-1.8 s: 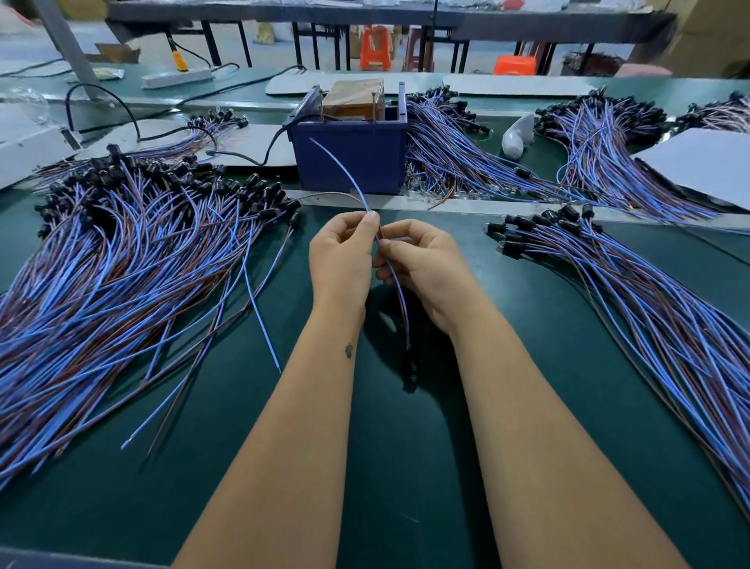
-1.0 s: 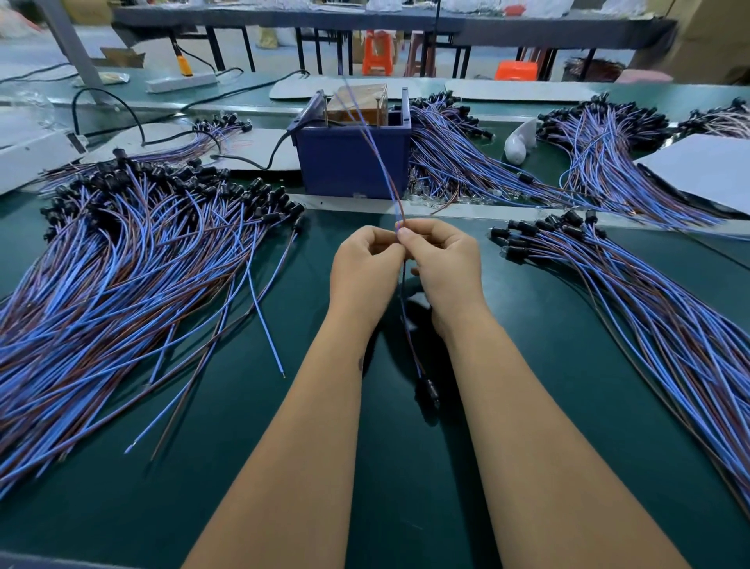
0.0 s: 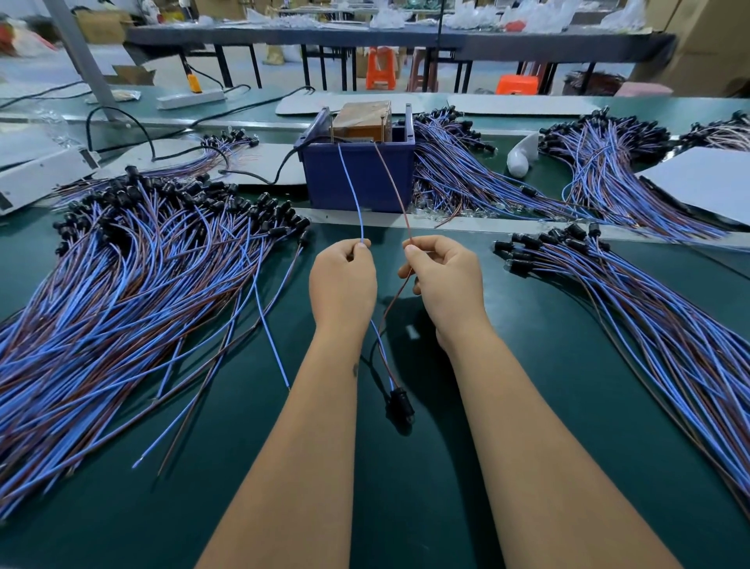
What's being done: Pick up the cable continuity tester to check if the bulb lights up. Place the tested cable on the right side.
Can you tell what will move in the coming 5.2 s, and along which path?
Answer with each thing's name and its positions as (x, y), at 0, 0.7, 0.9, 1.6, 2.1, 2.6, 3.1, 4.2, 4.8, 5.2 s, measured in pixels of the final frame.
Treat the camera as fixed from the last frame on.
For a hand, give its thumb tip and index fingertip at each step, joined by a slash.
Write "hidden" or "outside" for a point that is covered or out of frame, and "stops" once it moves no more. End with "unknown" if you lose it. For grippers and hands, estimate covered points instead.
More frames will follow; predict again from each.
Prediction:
blue and brown cable with black bulb socket: (387, 267) (388, 263) (386, 262) (388, 259) (392, 260) (382, 252) (377, 228) (607, 353) hidden hidden
left hand: (356, 247)/(378, 241) (350, 243)/(366, 233) (347, 243)/(365, 233) (353, 241)/(368, 231) (369, 240)/(386, 232) (366, 226)/(371, 230) (374, 212)/(384, 229) (534, 356)/(626, 295) (360, 275)/(367, 258) (331, 275)/(327, 247)
right hand: (409, 244)/(403, 245) (414, 242)/(407, 240) (414, 241)/(406, 240) (416, 239)/(408, 238) (412, 240)/(406, 240) (380, 258)/(384, 273) (453, 232)/(438, 219) (648, 259)/(621, 245) (419, 260)/(404, 261) (392, 265)/(376, 271)

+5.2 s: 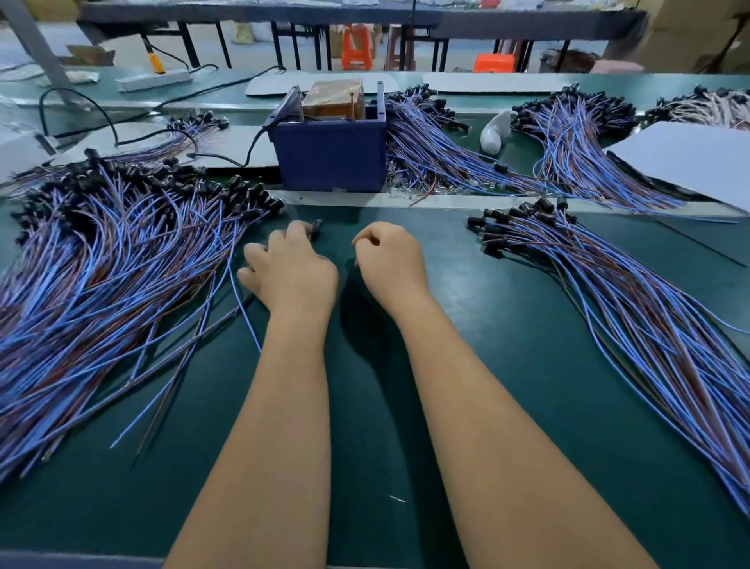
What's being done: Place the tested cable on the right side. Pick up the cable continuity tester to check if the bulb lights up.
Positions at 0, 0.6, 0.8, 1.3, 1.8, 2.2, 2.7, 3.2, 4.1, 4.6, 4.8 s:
blue and brown cable with black bulb socket: (229, 314) (301, 227) (332, 232) (405, 221) (371, 230) (377, 237) (374, 238) (368, 235) (362, 233) (361, 233) (358, 238)
left hand: (306, 255)/(301, 228) (370, 225)/(395, 208) (405, 254)/(436, 255) (362, 244)/(375, 241) (361, 225)/(364, 223) (335, 224)/(348, 221) (326, 228)/(342, 216) (312, 223)/(328, 210) (295, 224)/(308, 210) (338, 215)/(351, 210) (359, 213)/(368, 221)
right hand: (366, 243)/(351, 250) (380, 215)/(359, 222) (407, 211)/(380, 223) (399, 208)/(393, 198) (370, 233)/(369, 240) (402, 218)/(397, 225) (407, 220)/(400, 225) (410, 221)/(405, 226) (414, 224)/(409, 228) (372, 220)/(373, 227) (357, 230)/(359, 238)

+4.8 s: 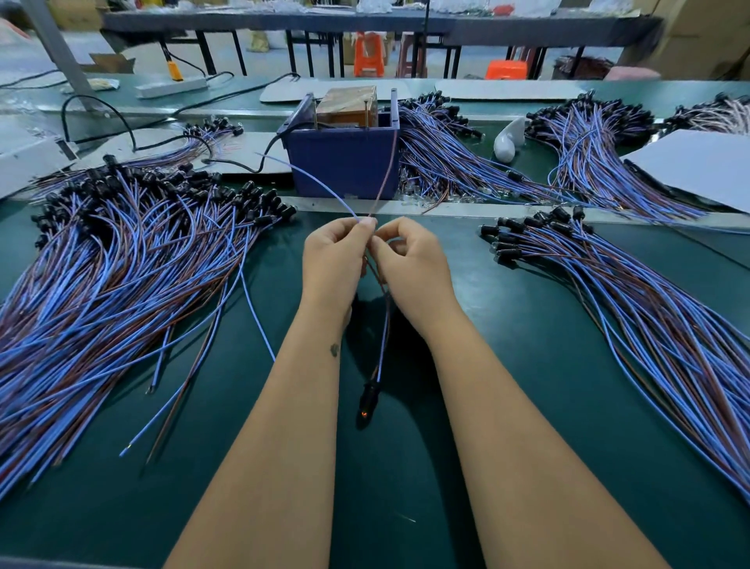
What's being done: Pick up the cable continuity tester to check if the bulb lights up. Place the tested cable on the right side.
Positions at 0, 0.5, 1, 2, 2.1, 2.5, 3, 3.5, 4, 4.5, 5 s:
blue and brown cable with black bulb socket: (370, 246) (358, 217) (394, 232) (631, 312) hidden hidden hidden hidden hidden hidden hidden
blue and brown cable with black bulb socket: hidden hidden hidden hidden hidden hidden hidden (216, 278) (244, 250) (297, 224) (363, 182)
left hand: (371, 221)/(380, 230) (333, 205)/(341, 201) (408, 232)/(422, 228) (468, 307)/(493, 307) (467, 306)/(492, 307) (394, 257)/(415, 248) (294, 259)/(258, 237) (277, 255)/(255, 249) (296, 238)/(307, 229) (332, 214)/(362, 227) (315, 221)/(322, 229)
right hand: (369, 238)/(371, 247) (385, 231)/(387, 246) (459, 198)/(449, 202) (591, 242)/(570, 233) (599, 250)/(581, 238) (435, 247)/(417, 224) (389, 265)/(377, 257) (388, 266)/(372, 268) (385, 262)/(369, 264) (405, 211)/(366, 237) (413, 226)/(413, 217)

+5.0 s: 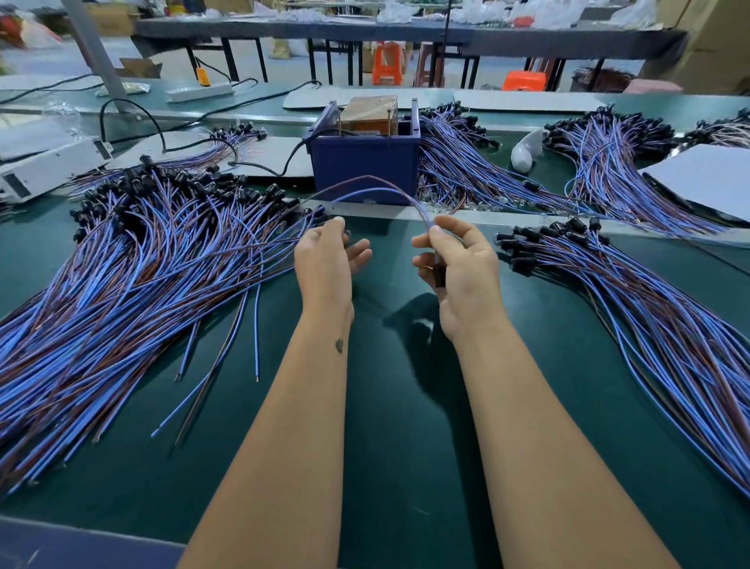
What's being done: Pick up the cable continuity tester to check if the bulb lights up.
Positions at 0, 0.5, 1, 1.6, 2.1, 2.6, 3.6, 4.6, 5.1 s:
blue and brown cable with black bulb socket: (384, 188) (348, 212) (363, 226) (389, 228) (399, 241) (389, 243) (373, 248) (368, 247) (364, 249)
left hand: (337, 223)/(343, 232) (326, 213)/(338, 211) (349, 224)/(373, 225) (393, 233)/(409, 230) (394, 244)/(412, 245) (340, 233)/(362, 225) (311, 225)/(332, 213) (304, 222)/(322, 211) (304, 222)/(321, 210)
right hand: (431, 231)/(432, 222) (377, 286)/(375, 302) (373, 283)/(374, 309) (393, 240)/(398, 262) (415, 234)/(404, 252) (443, 216)/(432, 219) (428, 229)/(422, 226) (420, 231)/(411, 225) (415, 239)/(402, 231)

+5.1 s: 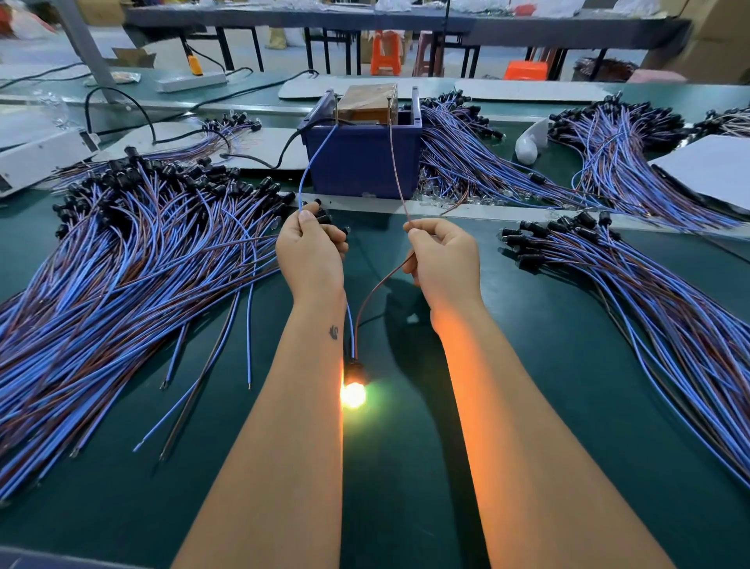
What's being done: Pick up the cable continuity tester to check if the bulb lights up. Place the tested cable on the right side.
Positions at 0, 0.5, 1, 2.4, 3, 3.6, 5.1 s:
blue and brown cable with black bulb socket: (363, 246) (368, 246) (388, 241) (400, 228) (647, 337) (663, 342) (663, 342)
blue and brown cable with black bulb socket: hidden hidden (230, 289) (230, 289) (230, 289) (235, 291) (437, 225)
left hand: (300, 217)/(318, 204) (309, 217)/(330, 207) (392, 220)/(401, 225) (395, 210)/(417, 234) (556, 350)/(636, 330) (359, 263)/(353, 244) (403, 231)/(421, 268)
right hand: (417, 236)/(403, 226) (423, 226)/(410, 216) (386, 235)/(386, 238) (458, 246)/(469, 226) (598, 241)/(570, 228) (426, 260)/(412, 244) (445, 230)/(438, 216)

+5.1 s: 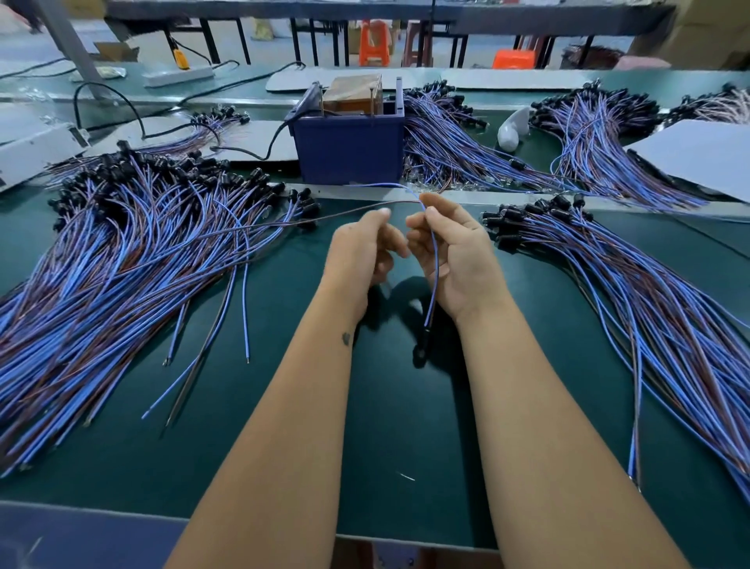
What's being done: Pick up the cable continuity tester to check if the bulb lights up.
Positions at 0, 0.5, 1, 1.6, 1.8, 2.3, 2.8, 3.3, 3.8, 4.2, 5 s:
blue and brown cable with black bulb socket: (412, 204) (380, 227) (379, 230) (379, 236) (377, 236) (378, 234) (360, 228) (358, 229) (357, 228) (369, 220) (353, 195)
left hand: (386, 215)/(404, 248) (375, 209)/(381, 207) (376, 220)/(382, 212) (339, 226)/(355, 209) (330, 223)/(347, 211) (330, 213)/(347, 215) (307, 208)/(326, 211) (310, 211)/(329, 215) (305, 210)/(324, 207) (357, 205)/(369, 199) (332, 201)/(341, 200)
right hand: (426, 213)/(419, 199) (382, 244)/(377, 246) (376, 233)/(376, 250) (418, 239)/(411, 223) (418, 246)/(411, 217) (428, 213)/(419, 208) (412, 206)/(404, 204) (404, 210)/(395, 205) (398, 212)/(390, 207) (386, 216)/(378, 214) (415, 195)/(407, 188)

